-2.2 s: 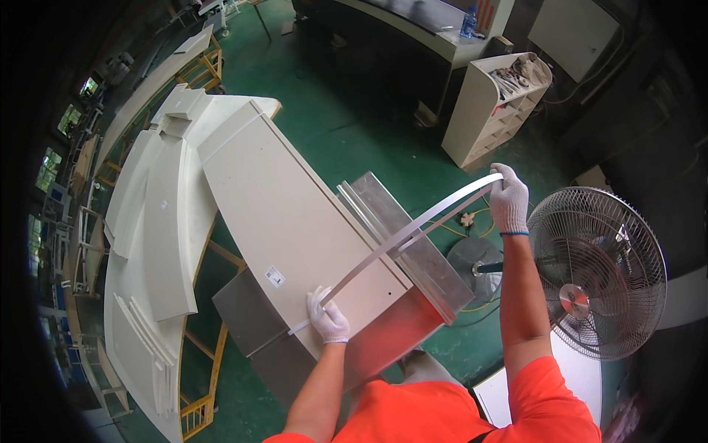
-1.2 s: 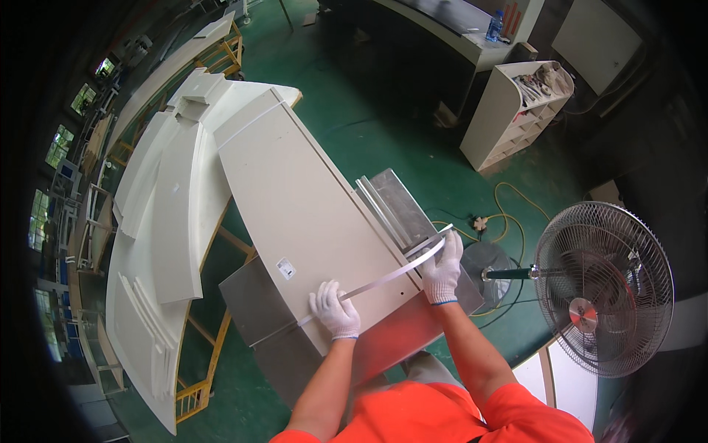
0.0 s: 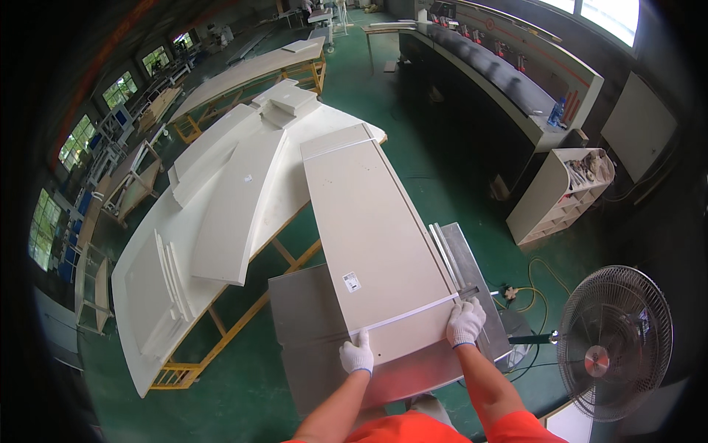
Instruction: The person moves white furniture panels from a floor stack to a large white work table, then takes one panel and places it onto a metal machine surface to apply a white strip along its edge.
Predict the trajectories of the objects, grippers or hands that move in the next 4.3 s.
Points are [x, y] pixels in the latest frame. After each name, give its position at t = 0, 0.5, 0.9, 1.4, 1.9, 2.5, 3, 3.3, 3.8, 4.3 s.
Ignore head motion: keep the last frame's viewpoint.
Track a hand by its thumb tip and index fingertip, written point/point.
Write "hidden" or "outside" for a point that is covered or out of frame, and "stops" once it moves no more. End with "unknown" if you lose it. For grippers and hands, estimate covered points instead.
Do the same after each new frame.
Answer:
bundle of long white panels: [371, 235] [371, 235] [376, 234] [354, 271] [337, 338] [331, 349] [331, 332] [335, 341] [309, 389] [259, 431]
white plastic strap: [407, 313] [407, 313] [405, 312] [371, 359] [354, 429] outside [350, 438] outside outside outside
left hand: [365, 330]/[354, 348] [377, 330]/[362, 342] [371, 325]/[368, 341] [330, 366]/[325, 379] [322, 431]/[318, 430] [306, 407]/[297, 413] [311, 189]/[304, 197] unknown
right hand: [457, 306]/[463, 305] [466, 303]/[470, 306] [462, 302]/[470, 302] [422, 357]/[441, 361] [403, 432]/[413, 429] outside/[409, 441] outside outside outside outside

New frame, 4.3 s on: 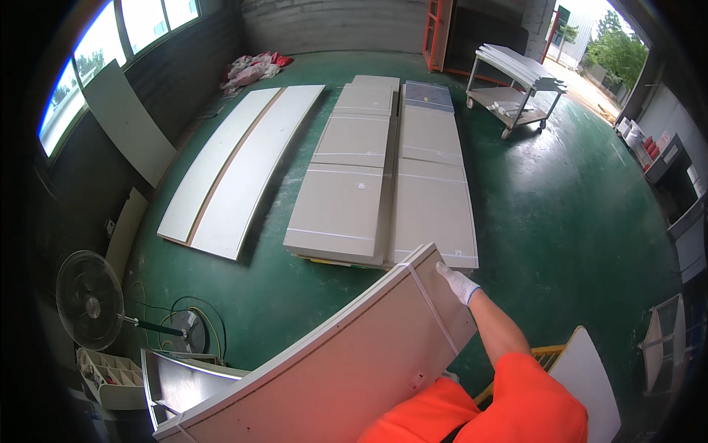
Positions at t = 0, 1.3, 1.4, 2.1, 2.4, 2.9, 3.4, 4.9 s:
bundle of long white panels: [332, 382] [442, 183] [445, 178] [424, 189] [408, 184] [407, 194] [408, 209] [400, 210]
white plastic strap: [434, 310] [481, 135] [476, 132] [436, 146] [414, 146] [406, 148] [411, 149] [408, 154]
right hand: [438, 263]/[440, 267] [479, 123]/[480, 134] [473, 120]/[475, 129] [432, 135]/[440, 138] [410, 137]/[414, 140] [426, 174]/[432, 178] [471, 182]/[473, 188] [449, 191]/[451, 184]

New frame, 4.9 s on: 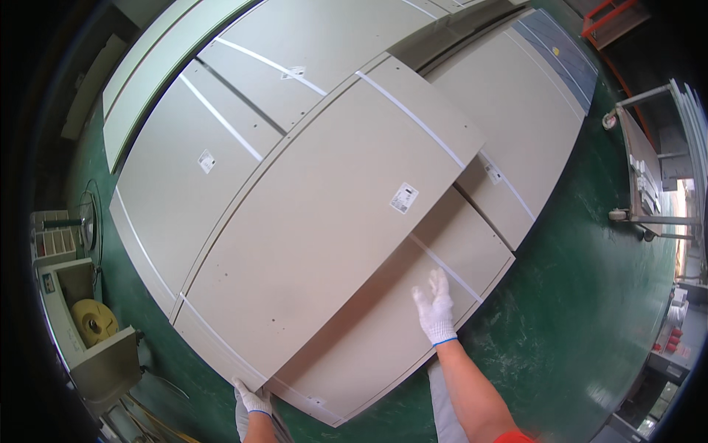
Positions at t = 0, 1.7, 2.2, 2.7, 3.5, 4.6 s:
bundle of long white panels: [321, 216] outside stops

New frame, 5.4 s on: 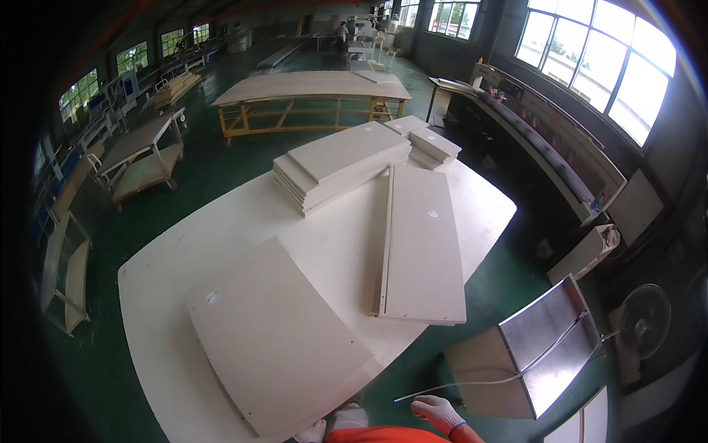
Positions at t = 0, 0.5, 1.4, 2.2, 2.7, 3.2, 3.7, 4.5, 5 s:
bundle of long white panels: [423, 241] [423, 241] [407, 245] [492, 288] [507, 302] [525, 300] [542, 295] [552, 286] [545, 289]
left hand: [286, 420]/[300, 409] [277, 407]/[288, 402] [343, 300]/[334, 310] [469, 336]/[469, 343] [437, 261]/[441, 272] [454, 254]/[456, 266] [490, 245]/[487, 255] [495, 240]/[490, 252] [499, 216]/[491, 227]
right hand: [414, 404]/[414, 403] [445, 380]/[445, 380] [414, 320]/[415, 328] [533, 331]/[525, 333] [555, 339]/[548, 343] [565, 343]/[558, 350] [582, 336]/[580, 345] [575, 357]/[567, 367] [576, 353]/[568, 366]

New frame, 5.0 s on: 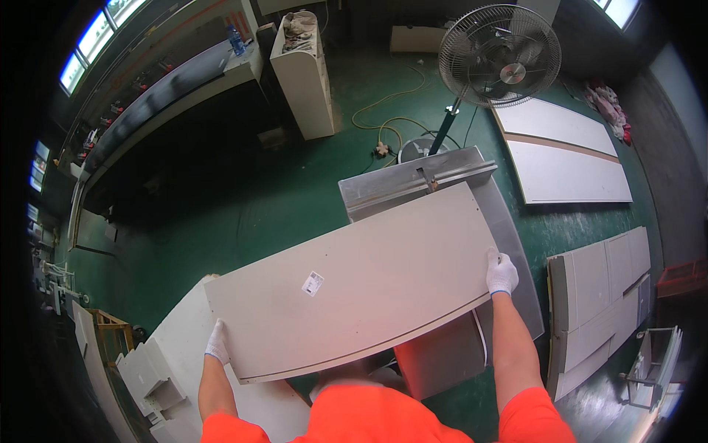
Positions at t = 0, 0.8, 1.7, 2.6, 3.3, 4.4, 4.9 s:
bundle of long white panels: [360, 286] [364, 292] [347, 279] [360, 280] [360, 299] [355, 286] [356, 282]
white plastic strap: [482, 338] [482, 338] [480, 345] hidden [422, 157] [433, 176] [459, 195]
left hand: [218, 320]/[234, 322] [223, 322]/[237, 324] [206, 291]/[224, 296] [215, 294]/[231, 297] [212, 307]/[224, 308] [209, 294]/[225, 298] [213, 297]/[229, 299]
right hand: [493, 249]/[498, 258] [507, 262]/[501, 282] [502, 374]/[495, 369] unknown

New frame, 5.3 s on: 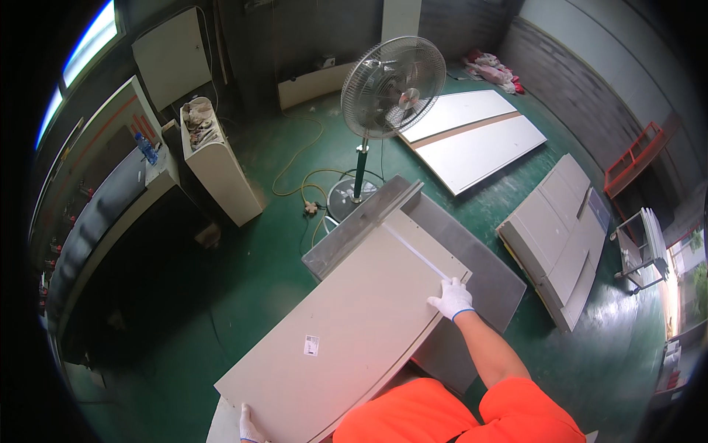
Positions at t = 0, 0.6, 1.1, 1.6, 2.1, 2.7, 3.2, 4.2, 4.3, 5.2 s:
bundle of long white panels: [348, 327] [355, 324] [366, 321] [375, 311] [427, 246] [458, 218] stops
white plastic strap: [418, 254] [417, 259] [417, 259] [433, 244] [483, 180] [501, 161] stops
white plastic strap: hidden hidden hidden hidden [525, 305] [525, 305] [525, 305] [529, 297] [554, 269] [364, 231]
left hand: [242, 404]/[257, 398] [250, 382]/[265, 378] [263, 365]/[277, 364] [266, 378]/[280, 376] [351, 317]/[353, 322] [383, 265]/[360, 260] [379, 261]/[364, 240] [389, 284]/[413, 262] [388, 290]/[410, 262] [251, 180]/[251, 178]
right hand: [433, 300]/[446, 284] [428, 307]/[435, 315] [432, 309]/[431, 321] [452, 295]/[447, 301] [430, 305]/[444, 310] [434, 290]/[456, 298] [439, 294]/[443, 309] [524, 315]/[523, 311] [490, 281]/[491, 274] [434, 272]/[444, 266]

